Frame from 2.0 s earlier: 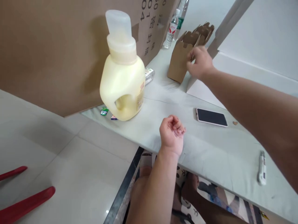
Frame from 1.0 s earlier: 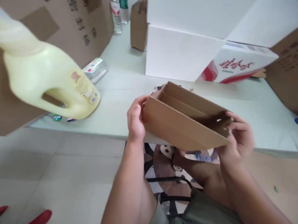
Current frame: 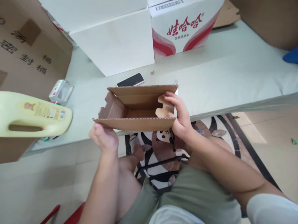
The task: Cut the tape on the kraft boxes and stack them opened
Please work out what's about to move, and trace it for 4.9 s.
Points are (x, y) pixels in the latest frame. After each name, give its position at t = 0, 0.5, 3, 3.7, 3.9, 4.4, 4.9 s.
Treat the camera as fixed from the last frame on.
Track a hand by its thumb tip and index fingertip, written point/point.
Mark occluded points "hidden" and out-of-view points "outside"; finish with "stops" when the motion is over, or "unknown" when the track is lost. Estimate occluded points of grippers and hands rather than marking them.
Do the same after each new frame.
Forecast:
small kraft box: (137, 109) (146, 113) (159, 101) (159, 101) (159, 101) (165, 99) (166, 99)
white utility knife: (176, 83) (176, 83) (176, 83) (176, 83) (178, 90) (192, 87) hidden
left hand: (93, 122)/(110, 113) (108, 124)/(117, 116) (149, 111)/(148, 108) (159, 83)/(161, 73) (160, 85)/(162, 74) (161, 82)/(159, 74) (161, 82)/(160, 74)
right hand: (168, 113)/(162, 99) (178, 122)/(167, 103) (173, 113)/(165, 105) (177, 99)/(175, 94) (175, 105)/(175, 101) (186, 98)/(184, 89) (192, 114)/(194, 113)

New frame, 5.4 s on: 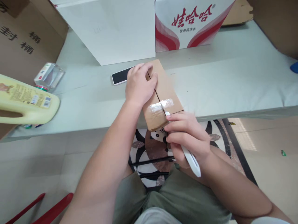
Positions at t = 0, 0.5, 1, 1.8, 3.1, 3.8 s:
white utility knife: (184, 148) (184, 144) (191, 146) (195, 136) (196, 136) (201, 146)
right hand: (172, 139)/(167, 146) (167, 142)/(163, 149) (170, 141)/(165, 145) (172, 131)/(167, 130) (175, 125)/(168, 130) (176, 135)/(170, 144)

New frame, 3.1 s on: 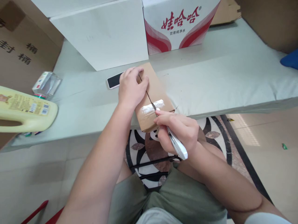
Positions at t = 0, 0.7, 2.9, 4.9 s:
small kraft box: (153, 97) (151, 97) (141, 93) (125, 101)
white utility knife: (171, 134) (171, 141) (183, 97) (183, 97)
left hand: (147, 77)/(147, 72) (146, 78)/(147, 72) (117, 106)/(114, 92) unknown
right hand: (163, 125)/(156, 130) (164, 135)/(158, 143) (158, 106)/(165, 88) (157, 99)/(159, 100)

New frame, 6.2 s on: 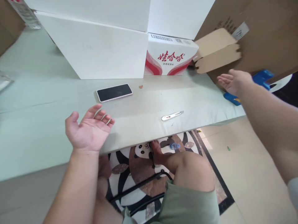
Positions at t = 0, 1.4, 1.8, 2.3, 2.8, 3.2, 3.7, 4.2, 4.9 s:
clear plastic bottle with blue label: (175, 147) (177, 142) (200, 144) (150, 155) (135, 172) (134, 171) (135, 170) outside (149, 187)
blue bottle cap: hidden (182, 143) (223, 148) (185, 152) (151, 155) (150, 154) (154, 148) (162, 140) (160, 142)
left hand: (75, 109)/(97, 106) (104, 106)/(124, 110) (174, 145)/(171, 129) (153, 157)/(152, 152) (151, 174)/(144, 166) (148, 171)/(147, 165) (149, 171)/(149, 163) outside/(156, 221) (151, 193)/(153, 180)
right hand: (226, 67)/(229, 73) (179, 144)/(181, 143) (213, 151)/(211, 145) (150, 144)/(160, 156) (149, 160)/(153, 159) (151, 159)/(145, 152) (154, 153)/(148, 145) (164, 142)/(158, 136) (162, 146)/(156, 138)

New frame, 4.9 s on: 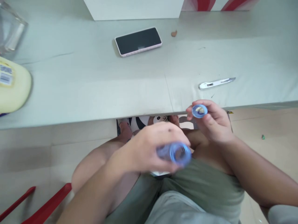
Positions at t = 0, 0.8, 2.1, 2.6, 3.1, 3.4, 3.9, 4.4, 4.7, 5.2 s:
small kraft box: hidden hidden hidden hidden hidden outside outside outside outside (130, 88)
clear plastic bottle with blue label: (171, 154) (166, 131) (219, 125) (201, 132) hidden hidden hidden hidden hidden hidden
blue bottle cap: (200, 111) (175, 126) (229, 135) hidden hidden hidden hidden hidden hidden hidden
left hand: (185, 166)/(190, 154) (171, 138)/(168, 136) (168, 104)/(168, 109) (168, 101)/(168, 106) (160, 91)/(159, 100) (133, 89)/(135, 86) (84, 86)/(78, 76) (80, 78)/(75, 75) (78, 77)/(74, 73) outside
right hand: (204, 116)/(193, 105) (170, 127)/(176, 129) (224, 134)/(226, 137) (207, 136)/(209, 135) (214, 131)/(215, 129) (244, 119)/(242, 120) (107, 43)/(108, 42) outside outside (171, 82)/(167, 81)

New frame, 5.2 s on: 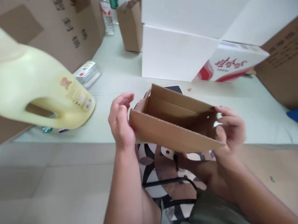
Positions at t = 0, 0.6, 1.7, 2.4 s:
small kraft box: (177, 121) (179, 115) (187, 119) (172, 104)
left hand: (123, 105)/(131, 96) (156, 106)/(160, 113) (170, 116)/(178, 109) (165, 106)/(162, 110)
right hand: (217, 125)/(213, 124) (220, 128)/(247, 111) (229, 122)/(219, 119) (210, 150)/(213, 120)

